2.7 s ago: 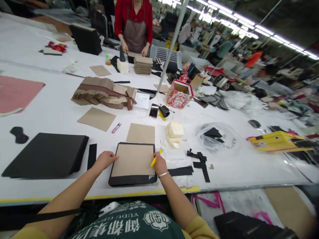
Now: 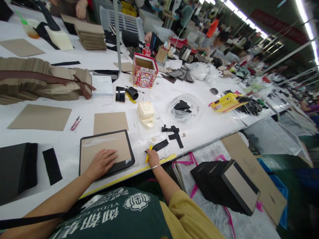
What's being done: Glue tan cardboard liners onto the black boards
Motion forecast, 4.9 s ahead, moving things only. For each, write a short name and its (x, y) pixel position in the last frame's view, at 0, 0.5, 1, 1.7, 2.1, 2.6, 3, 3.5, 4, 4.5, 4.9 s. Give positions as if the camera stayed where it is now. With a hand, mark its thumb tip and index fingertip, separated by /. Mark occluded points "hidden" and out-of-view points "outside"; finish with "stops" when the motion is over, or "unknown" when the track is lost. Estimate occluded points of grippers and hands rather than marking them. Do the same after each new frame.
yellow-handled glue brush: (149, 153) (150, 143) (135, 138) (128, 134) (127, 134) (128, 134) (113, 140) (122, 137) (114, 145) (134, 147) (148, 135)
black fabric strip: (159, 147) (139, 149) (104, 147) (104, 137) (104, 137) (105, 138) (105, 137) (105, 137) (105, 137) hidden hidden
black board: (10, 173) (10, 173) (10, 173) (10, 173) (10, 173) (10, 173) (10, 173) outside (28, 157) (108, 152) (107, 155)
left hand: (114, 162)/(118, 156) (127, 160)/(123, 140) (91, 156)/(93, 156) (86, 142)/(85, 148) (87, 141)/(83, 149) (88, 141)/(84, 149) (106, 155)/(103, 142) outside outside (81, 164)/(77, 165) (84, 162)/(77, 156)
right hand: (149, 154)/(147, 152) (141, 145)/(145, 140) (127, 139)/(132, 135) (123, 135)/(125, 131) (124, 135)/(125, 132) (124, 135)/(126, 131) (114, 143)/(110, 142) (116, 142)/(116, 135) (105, 149)/(109, 143) (129, 147)/(132, 144) (144, 134)/(145, 131)

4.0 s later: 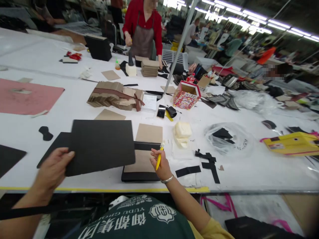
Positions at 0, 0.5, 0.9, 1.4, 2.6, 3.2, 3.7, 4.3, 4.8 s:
yellow-handled glue brush: (159, 157) (170, 163) (186, 156) (187, 147) (137, 158) (168, 145) (173, 174) (183, 157) (189, 157)
black board: (102, 146) (144, 160) stops
left hand: (73, 153)/(70, 152) (128, 163)/(124, 163) (130, 163)/(126, 156) (146, 173)/(149, 167) (149, 181)/(154, 176) (148, 184)/(155, 177) (148, 186)/(155, 177) (145, 133)/(138, 129) (144, 127)/(141, 125)
right hand: (152, 158)/(155, 154) (166, 162)/(168, 161) (183, 154)/(182, 151) (185, 144)/(186, 144) (135, 158)/(133, 159) (165, 143)/(165, 145) (172, 171)/(170, 175) (179, 155)/(179, 150) (184, 153)/(184, 148)

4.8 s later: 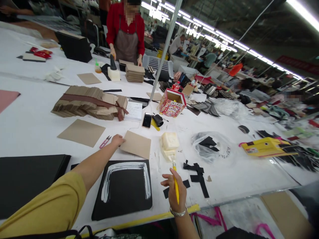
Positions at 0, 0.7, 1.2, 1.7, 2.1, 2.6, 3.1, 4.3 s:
yellow-handled glue brush: (176, 183) (168, 176) (153, 185) (154, 180) (154, 180) (151, 179) (152, 179) (156, 176)
tan cardboard liner: (136, 144) (130, 172) (125, 184) (125, 182) (126, 181) (124, 181) (124, 182) (124, 185)
left hand: (126, 140)/(123, 138) (107, 174)/(106, 175) (103, 182)/(101, 188) (104, 180)/(101, 187) (105, 180)/(101, 187) (105, 180)/(99, 185) (105, 180)/(100, 186) (111, 184)/(112, 180)
right hand: (171, 177)/(170, 170) (161, 172)/(163, 171) (149, 182)/(150, 182) (148, 179)/(150, 177) (149, 179)/(151, 177) (146, 179)/(149, 176) (147, 179)/(149, 177) (149, 174)/(153, 169)

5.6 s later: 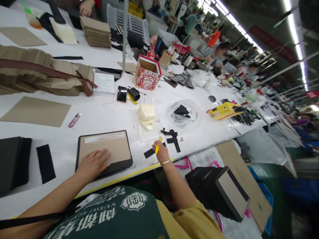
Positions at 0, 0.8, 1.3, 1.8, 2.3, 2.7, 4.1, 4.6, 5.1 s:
yellow-handled glue brush: (158, 146) (152, 145) (135, 137) (127, 133) (126, 133) (126, 133) (156, 132) (153, 126) (151, 121)
black fabric strip: (151, 152) (141, 149) (109, 144) (105, 137) (104, 137) stops
left hand: (106, 163)/(109, 155) (127, 162)/(126, 142) (88, 149)/(89, 152) (82, 140)/(82, 144) (84, 138)/(81, 146) (83, 138)/(79, 144) (79, 150)/(71, 140) unknown
right hand: (153, 145)/(152, 143) (142, 147)/(147, 142) (129, 137)/(132, 135) (122, 134)/(125, 131) (122, 134)/(124, 131) (123, 134)/(125, 130) (154, 129)/(152, 127) unknown

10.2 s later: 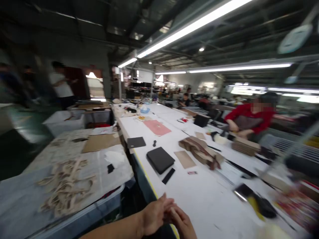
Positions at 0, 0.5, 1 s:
left hand: (164, 194)/(176, 203) (199, 226)/(208, 232) (184, 215)/(192, 214)

